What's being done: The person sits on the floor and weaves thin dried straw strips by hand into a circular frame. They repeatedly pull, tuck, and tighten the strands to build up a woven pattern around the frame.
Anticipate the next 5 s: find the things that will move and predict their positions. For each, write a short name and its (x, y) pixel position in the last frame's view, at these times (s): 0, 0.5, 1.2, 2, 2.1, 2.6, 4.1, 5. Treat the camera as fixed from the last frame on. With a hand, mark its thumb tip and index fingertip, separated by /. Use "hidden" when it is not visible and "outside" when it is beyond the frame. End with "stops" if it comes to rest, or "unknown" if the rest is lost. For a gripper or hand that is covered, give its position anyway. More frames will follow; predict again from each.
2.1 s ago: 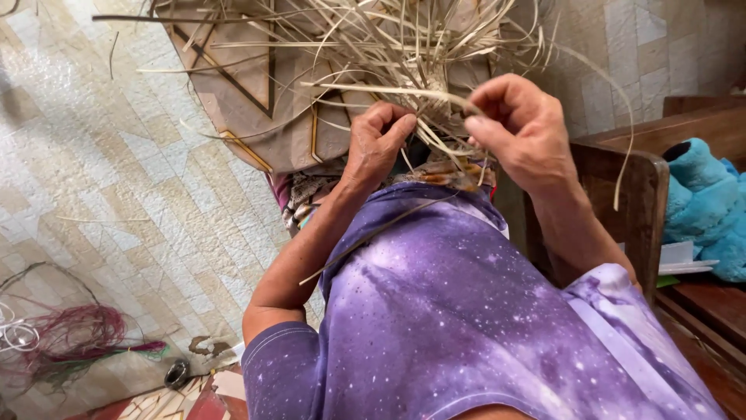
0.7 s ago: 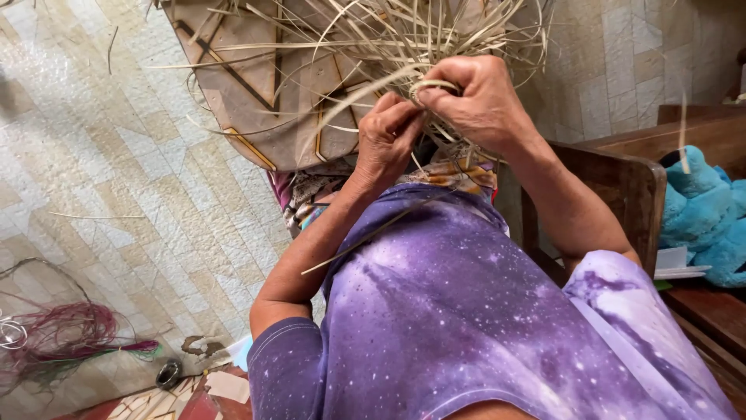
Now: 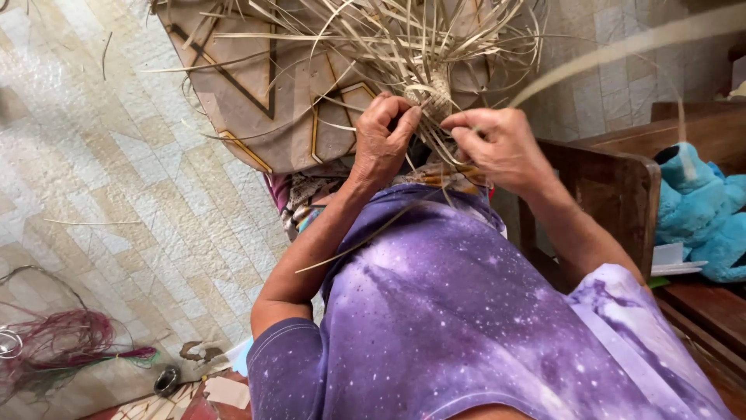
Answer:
left hand: (417, 106)/(414, 117) (422, 108)/(419, 115) (422, 115)/(414, 128) (426, 112)/(423, 121) (429, 110)/(425, 117) (431, 112)/(428, 115) (431, 111)/(434, 114) (436, 117)/(428, 129)
right hand: (450, 135)/(445, 130) (448, 134)/(458, 137) (441, 108)/(424, 89) (430, 140)/(441, 139) (441, 146)/(452, 145) (454, 129)/(461, 127) (437, 94)/(429, 91) (434, 134)/(442, 109)

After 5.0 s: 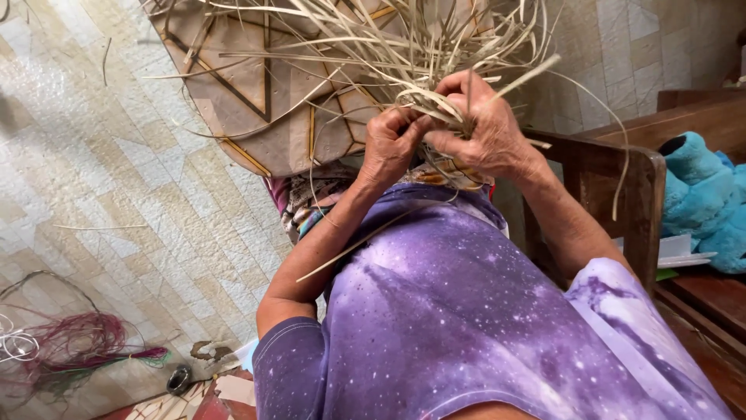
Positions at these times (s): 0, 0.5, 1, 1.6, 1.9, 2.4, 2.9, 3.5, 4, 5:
woven straw piece with loose strands: (431, 91) (440, 85) (440, 87) (435, 89) (435, 96) (439, 82) (438, 90) (433, 95) (432, 91) (380, 87)
left hand: (432, 118)/(424, 130) (431, 110)/(427, 115) (434, 106)/(426, 109) (431, 108)/(427, 115) (348, 39)/(358, 55) (321, 92)/(303, 92) (418, 122)/(417, 118) (421, 115)/(417, 124) (410, 114)/(406, 110) (381, 116)/(370, 119)
right hand: (430, 136)/(436, 111) (606, 151)/(685, 84) (437, 165)/(465, 119) (446, 161)/(453, 148) (461, 155)/(456, 166) (441, 141)/(461, 147) (460, 129)/(452, 124) (438, 134)/(452, 119) (441, 125)/(450, 98) (392, 126)/(393, 111)

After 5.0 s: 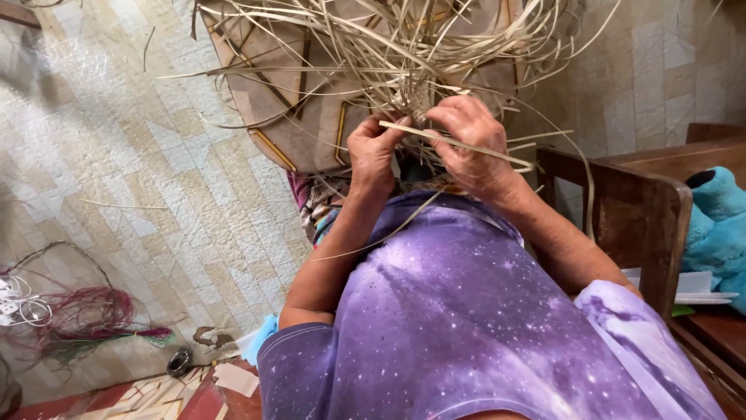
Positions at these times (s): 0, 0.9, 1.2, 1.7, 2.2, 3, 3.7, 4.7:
left hand: (413, 122)/(401, 123) (410, 124)/(403, 130) (415, 111)/(402, 127) (400, 182)/(398, 185) (389, 132)/(374, 142) (404, 134)/(400, 133) (404, 148)/(405, 143) (405, 143)/(404, 138)
right hand: (423, 132)/(425, 117) (362, 164)/(368, 172) (402, 146)/(385, 142) (413, 133)/(419, 118) (421, 129)/(428, 113) (427, 117)/(443, 107) (428, 123)/(449, 103) (415, 126)/(434, 103)

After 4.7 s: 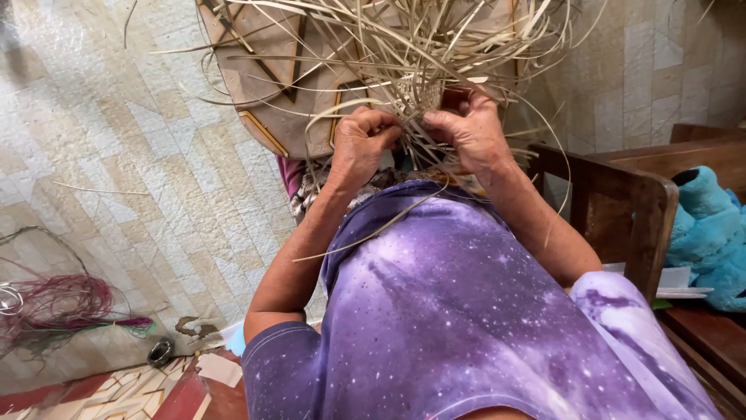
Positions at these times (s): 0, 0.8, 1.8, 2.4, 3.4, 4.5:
woven straw piece with loose strands: (420, 89) (426, 85) (415, 75) (417, 70) (436, 85) (432, 87)
left hand: (404, 128)/(402, 123) (400, 134)/(399, 131) (400, 112)/(400, 112) (406, 110)/(408, 109) (422, 117)/(421, 114) (422, 119)/(425, 129)
right hand: (415, 110)/(435, 87) (440, 84)/(464, 67) (435, 29)/(469, 36) (410, 110)/(408, 111) (437, 142)/(440, 144) (424, 134)/(439, 134)

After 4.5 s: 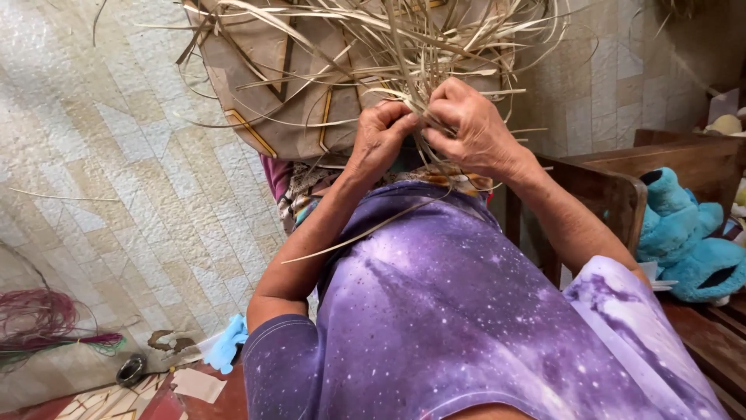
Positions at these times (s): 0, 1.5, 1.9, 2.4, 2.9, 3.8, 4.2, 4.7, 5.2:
left hand: (419, 116)/(422, 126) (424, 119)/(417, 126) (424, 118)/(419, 124) (433, 119)/(430, 118) (435, 120)/(432, 116) (428, 117)/(431, 116) (424, 116)/(423, 120) (431, 106)/(432, 110) (429, 105)/(429, 109)
right hand: (423, 130)/(437, 130) (430, 104)/(436, 115) (427, 140)/(435, 134) (456, 138)/(464, 139) (449, 114)/(448, 122) (433, 109)/(438, 109) (437, 141)/(434, 129) (466, 212)/(444, 191) (480, 151)/(489, 151)

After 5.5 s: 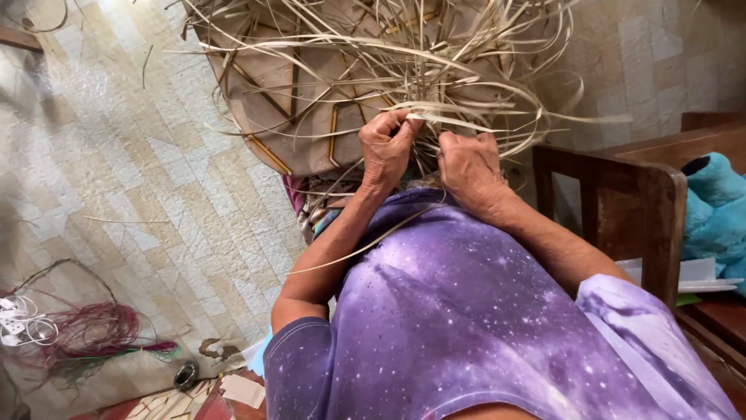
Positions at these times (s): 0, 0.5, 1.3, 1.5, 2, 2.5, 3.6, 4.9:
left hand: (418, 117)/(417, 120) (292, 5)/(293, 34) (394, 130)/(393, 130) (399, 132)/(397, 128) (399, 119)/(395, 114) (399, 124)/(393, 131) (413, 125)/(409, 130) (419, 112)/(414, 121)
right hand: (437, 158)/(445, 154) (449, 156)/(449, 164) (429, 148)/(437, 156) (415, 155)/(432, 158) (419, 146)/(419, 152) (408, 150)/(410, 151) (418, 127)/(425, 121) (393, 128)/(390, 128)

